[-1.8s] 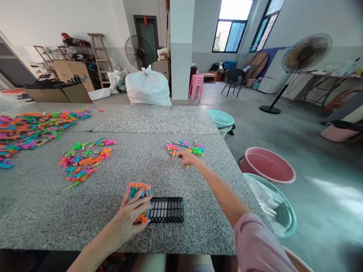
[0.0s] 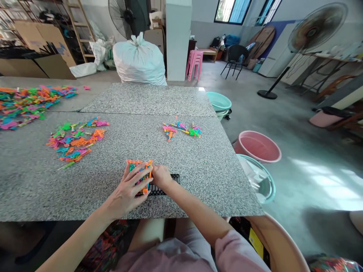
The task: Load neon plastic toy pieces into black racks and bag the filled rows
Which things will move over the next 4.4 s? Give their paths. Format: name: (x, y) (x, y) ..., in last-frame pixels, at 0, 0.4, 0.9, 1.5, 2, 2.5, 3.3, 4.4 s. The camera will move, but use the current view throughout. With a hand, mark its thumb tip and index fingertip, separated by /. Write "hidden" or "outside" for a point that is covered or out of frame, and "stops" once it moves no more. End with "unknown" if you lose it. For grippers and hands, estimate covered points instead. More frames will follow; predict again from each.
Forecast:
green toy gun: (194, 132) (194, 132) (182, 146) (171, 164) (156, 179) (154, 176) hidden hidden
blue and pink toy gun: hidden hidden hidden (188, 149) (188, 149) (186, 150) (153, 166) hidden
orange and blue toy gun: (170, 135) (170, 135) (170, 135) (170, 135) (170, 135) (170, 135) (170, 135) (177, 158)
left hand: (146, 187)/(154, 181) (145, 187)/(152, 180) (143, 188)/(153, 180) (150, 183)/(155, 177) (152, 184)/(157, 171) (152, 182)/(156, 177) (151, 185)/(154, 179) (150, 186)/(156, 180)
right hand: (149, 176)/(150, 171) (180, 148)/(177, 143) (180, 140)/(177, 142) (166, 178)/(166, 174) (155, 186)/(154, 183) (194, 147)/(191, 148) (155, 173)/(151, 167) (173, 149)/(172, 153)

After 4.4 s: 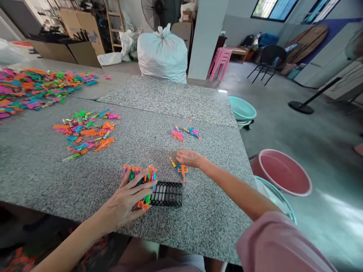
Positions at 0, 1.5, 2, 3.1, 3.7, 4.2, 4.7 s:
orange and blue toy gun: (181, 169) (152, 191) hidden hidden hidden hidden hidden
pink and orange toy gun: (178, 136) (178, 136) (170, 140) (177, 181) (161, 181) (156, 180) hidden
blue and pink toy gun: (193, 132) (193, 132) (193, 132) (193, 132) (193, 132) (191, 130) (186, 152)
left hand: (144, 202)/(153, 196) (151, 204)/(156, 192) (148, 201)/(155, 193) (150, 203)/(155, 193) (148, 202)/(156, 193) (145, 200)/(159, 189) (148, 203)/(161, 190)
right hand: (179, 158)/(178, 162) (151, 204)/(151, 198) (172, 149)/(171, 147) (167, 184)/(168, 179) (156, 182)/(155, 176) (186, 144)/(185, 141) (190, 144)/(187, 146)

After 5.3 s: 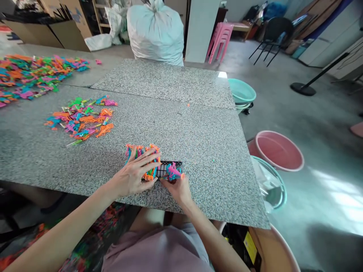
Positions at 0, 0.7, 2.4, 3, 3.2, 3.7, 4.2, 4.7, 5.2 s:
blue and pink toy gun: (174, 172) (163, 172) (163, 172) (163, 172) hidden hidden hidden hidden hidden
pile of neon toy guns: (83, 119) (83, 119) (151, 128) (154, 128) (158, 131) (149, 135) stops
orange toy gun: hidden hidden hidden hidden hidden (170, 146) (175, 137) (185, 162) (159, 156)
green toy gun: hidden hidden (130, 95) (164, 111) stops
left hand: (154, 175)/(162, 166) (121, 151)/(120, 131) (141, 99)/(135, 94) (152, 118)/(154, 112) (153, 163)/(157, 143) (153, 184)/(160, 172) (151, 183)/(159, 172) (153, 184)/(159, 173) (153, 184)/(160, 175)
right hand: (161, 179)/(164, 181) (169, 164)/(171, 155) (174, 142)/(176, 133) (174, 138)/(176, 131) (170, 141)/(174, 137) (194, 155)/(190, 148) (180, 151)/(176, 149) (173, 168)/(175, 163) (159, 163)/(158, 156)

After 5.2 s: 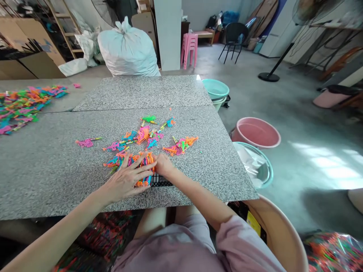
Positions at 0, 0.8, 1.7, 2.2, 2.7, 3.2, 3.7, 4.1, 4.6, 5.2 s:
green and pink toy gun: (181, 145) (177, 161) hidden hidden hidden hidden hidden hidden hidden hidden
pink and orange toy gun: (172, 150) (172, 150) (172, 151) (159, 158) (152, 164) hidden hidden hidden hidden hidden
orange toy gun: (190, 141) (190, 141) (190, 141) (190, 141) (190, 141) (190, 144) (157, 171) (162, 174) (159, 176) (151, 169)
left hand: (149, 186)/(154, 176) (153, 180)/(156, 168) (153, 179)/(155, 169) (147, 184)/(152, 174) (146, 181)/(153, 174) (148, 184)/(154, 172) (149, 184)/(153, 174) (148, 183)/(155, 173) (148, 183)/(154, 174) (150, 182)/(157, 174)
right hand: (153, 167)/(150, 161) (171, 172)/(171, 167) (178, 149)/(174, 147) (155, 167)/(154, 163) (153, 166)/(151, 160) (188, 151)/(195, 145) (156, 179)/(159, 177) (158, 177)/(160, 176) (158, 183)/(157, 181) (167, 140)/(161, 132)

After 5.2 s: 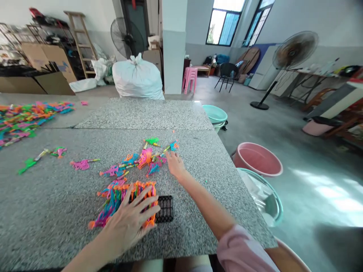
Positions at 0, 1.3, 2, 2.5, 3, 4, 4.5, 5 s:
blue and orange toy gun: (173, 147) (163, 193) hidden hidden hidden hidden hidden hidden
green and pink toy gun: (161, 160) (161, 160) (162, 167) (181, 171) (166, 209) hidden hidden hidden
blue and pink toy gun: (153, 168) (153, 168) (153, 168) (173, 167) (172, 170) (171, 194) (160, 196) hidden
pink and orange toy gun: (145, 156) (145, 156) (145, 156) (145, 156) (145, 156) (145, 156) (145, 156) (160, 157)
right hand: (170, 164)/(164, 156) (158, 199)/(156, 194) (172, 167)/(167, 166) (183, 176)/(187, 178) (159, 219)/(160, 217) (162, 199)/(161, 195) (160, 191)/(154, 188) (170, 167)/(163, 159)

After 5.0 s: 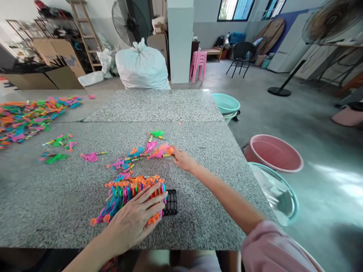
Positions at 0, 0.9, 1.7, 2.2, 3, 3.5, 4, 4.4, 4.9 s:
pink and orange toy gun: (164, 150) (173, 201) (166, 205) (160, 200) hidden hidden hidden hidden hidden
pink toy gun: hidden (161, 158) (161, 158) (161, 158) (154, 154) (175, 181) (159, 187) hidden hidden
green toy gun: (157, 134) (157, 134) (157, 134) (157, 134) (157, 134) (157, 134) (157, 134) (156, 135) (185, 184)
left hand: (157, 216)/(167, 206) (157, 215)/(164, 208) (161, 223)/(169, 197) (159, 212)/(165, 198) (159, 214)/(163, 201) (157, 214)/(164, 201) (158, 213)/(165, 200) (156, 213)/(164, 200) (160, 212)/(165, 200)
right hand: (175, 161)/(167, 153) (169, 207)/(168, 203) (167, 211)/(165, 207) (171, 206)/(167, 197) (163, 157)/(158, 151) (170, 189)/(168, 184) (160, 189)/(154, 186) (163, 140)/(160, 137) (173, 195)/(173, 194)

